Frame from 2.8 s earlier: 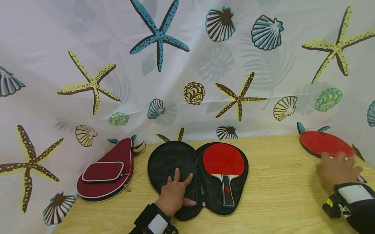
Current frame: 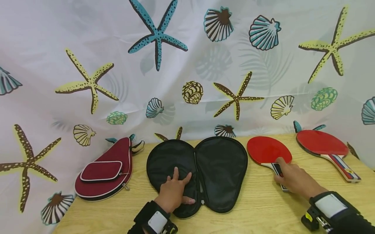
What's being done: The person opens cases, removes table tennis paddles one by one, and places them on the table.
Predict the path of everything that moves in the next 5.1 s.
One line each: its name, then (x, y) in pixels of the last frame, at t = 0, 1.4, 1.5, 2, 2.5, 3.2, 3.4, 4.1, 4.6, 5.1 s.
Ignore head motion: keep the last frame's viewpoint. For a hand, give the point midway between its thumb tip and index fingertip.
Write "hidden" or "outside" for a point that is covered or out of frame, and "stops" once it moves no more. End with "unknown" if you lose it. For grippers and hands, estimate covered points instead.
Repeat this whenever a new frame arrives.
red paddle with black handle: (271, 156) (281, 151) (282, 151) stops
green paddle case with black lining: (197, 175) (197, 175) (197, 175) (197, 175) (197, 175) (198, 173) (207, 172) (216, 173) stops
left hand: (194, 183) (194, 183) (193, 183) (193, 183) (192, 184) (171, 165) (191, 165) (224, 197) (219, 202) (209, 203)
right hand: (272, 169) (283, 165) (283, 165) (286, 165) (271, 164) (221, 189) (219, 190) (235, 184) (224, 181) (222, 185)

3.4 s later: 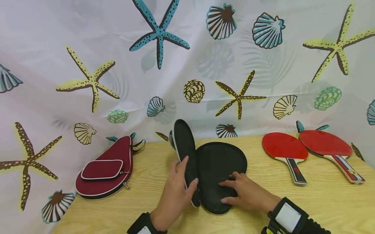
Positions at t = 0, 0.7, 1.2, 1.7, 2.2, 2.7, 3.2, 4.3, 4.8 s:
green paddle case with black lining: (208, 172) (217, 172) (217, 173) (217, 173) (219, 173) (222, 176) (221, 178) (218, 184) (220, 186)
left hand: (192, 165) (225, 197) (221, 202) (210, 203) (202, 200) (197, 195) (191, 190) (190, 183) (204, 190)
right hand: (220, 190) (236, 184) (225, 181) (224, 185) (221, 190) (216, 196) (209, 195) (230, 179) (225, 188)

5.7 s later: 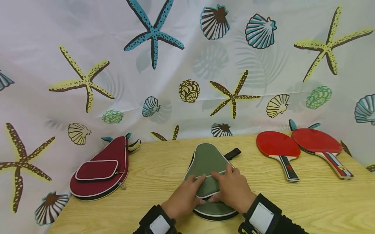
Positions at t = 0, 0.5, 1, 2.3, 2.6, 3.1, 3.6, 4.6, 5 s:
green paddle case with black lining: (212, 182) (212, 182) (212, 178) (203, 165) (199, 166) (193, 166) (187, 167) (161, 168) (154, 169)
left hand: (206, 185) (213, 190) (214, 191) (202, 176) (197, 176) unknown
right hand: (211, 183) (212, 184) (216, 191) (213, 177) (214, 177) (217, 177) stops

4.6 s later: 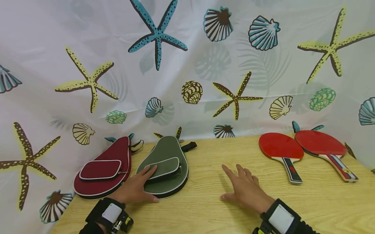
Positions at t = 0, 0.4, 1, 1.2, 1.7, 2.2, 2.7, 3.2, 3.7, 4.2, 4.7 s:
green paddle case with black lining: (164, 168) (157, 169) (156, 168) (156, 168) (156, 168) (156, 168) (156, 168) (156, 168) (157, 166) (149, 167) hidden
maroon paddle case: (105, 170) (105, 170) (105, 170) (105, 169) (106, 167) (114, 155) (201, 179) (220, 189) stops
left hand: (161, 178) (153, 180) (122, 166) (120, 166) (115, 165) (119, 151) (202, 168) (231, 184) (185, 169) (175, 171) unknown

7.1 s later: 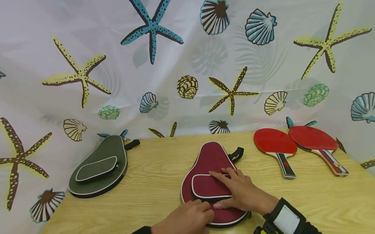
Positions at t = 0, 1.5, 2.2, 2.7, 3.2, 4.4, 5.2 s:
maroon paddle case: (214, 186) (207, 180) (206, 178) (207, 176) (206, 175) (209, 172) (207, 171)
right hand: (211, 185) (212, 186) (210, 188) (208, 189) (205, 189) (198, 181) (194, 166)

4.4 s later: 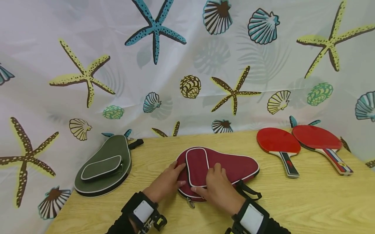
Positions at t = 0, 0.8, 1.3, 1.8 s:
left hand: (186, 171) (187, 197) (185, 196) (181, 194)
right hand: (201, 180) (197, 165) stops

